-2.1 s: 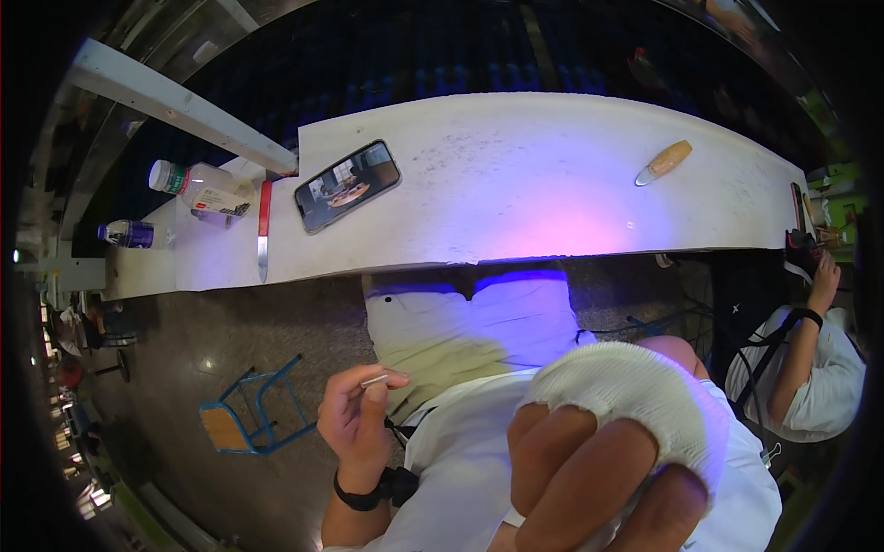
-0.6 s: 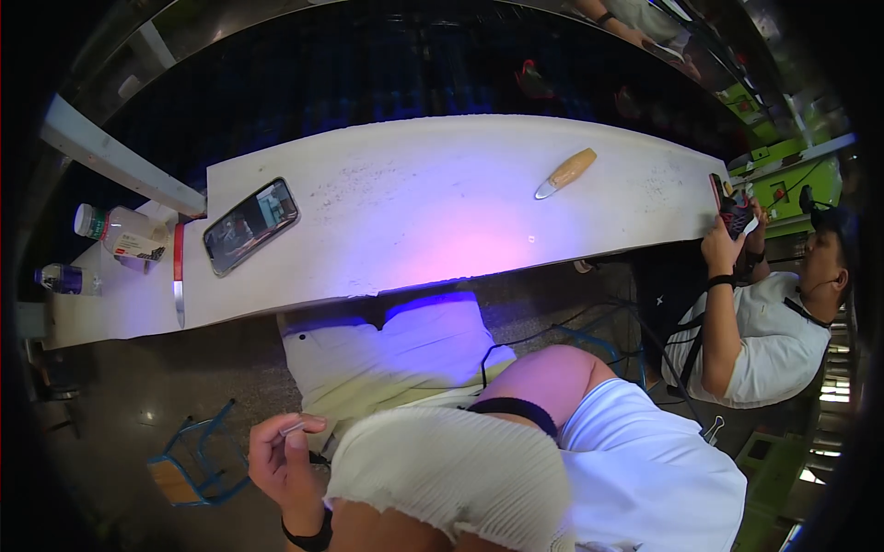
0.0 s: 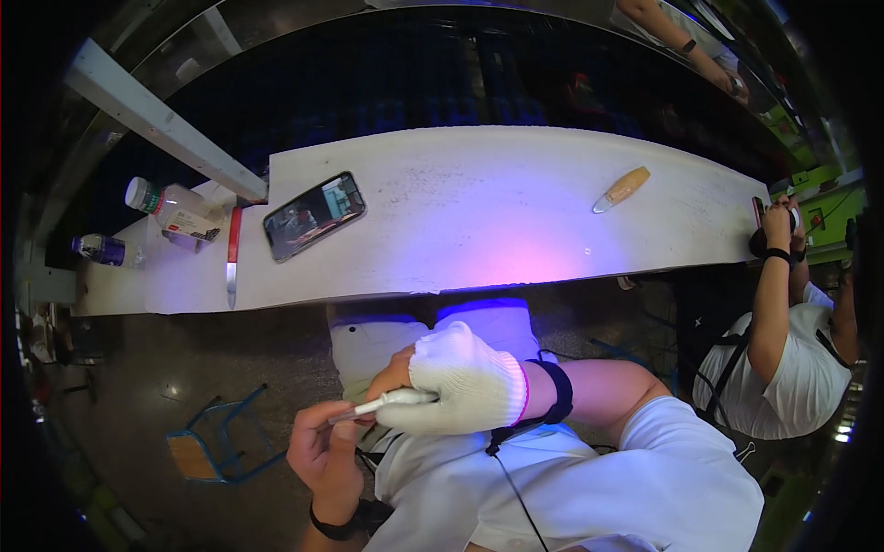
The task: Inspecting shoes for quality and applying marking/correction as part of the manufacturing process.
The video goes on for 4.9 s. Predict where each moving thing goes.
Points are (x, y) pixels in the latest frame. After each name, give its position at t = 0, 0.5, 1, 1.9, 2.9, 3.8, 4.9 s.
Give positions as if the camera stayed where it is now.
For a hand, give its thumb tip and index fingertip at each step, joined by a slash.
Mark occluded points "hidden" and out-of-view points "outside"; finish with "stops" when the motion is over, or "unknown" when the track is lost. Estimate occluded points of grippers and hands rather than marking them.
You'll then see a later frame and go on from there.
white wireless earbud: (341, 415) (362, 406) hidden hidden hidden hidden hidden
white wireless earbud: (370, 406) (383, 400) (386, 403) (345, 419) hidden hidden hidden
left hand: (343, 419)/(338, 404) (373, 406)/(369, 392) (376, 407)/(376, 380) (342, 423)/(342, 416) (357, 443)/(354, 425) (355, 433)/(343, 416) (358, 427)/(355, 417)
right hand: (393, 423)/(372, 408) (401, 406)/(389, 390) (402, 410)/(408, 389) (515, 221)/(515, 211) (513, 221)/(515, 219) stops

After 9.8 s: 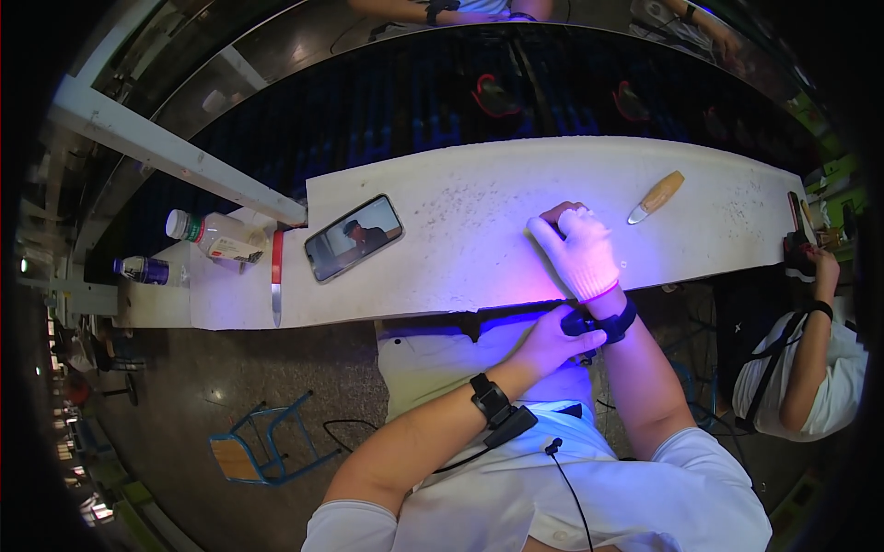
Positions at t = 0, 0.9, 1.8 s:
left hand: (603, 333)/(597, 317) (599, 325)/(590, 319) (487, 225)/(479, 238)

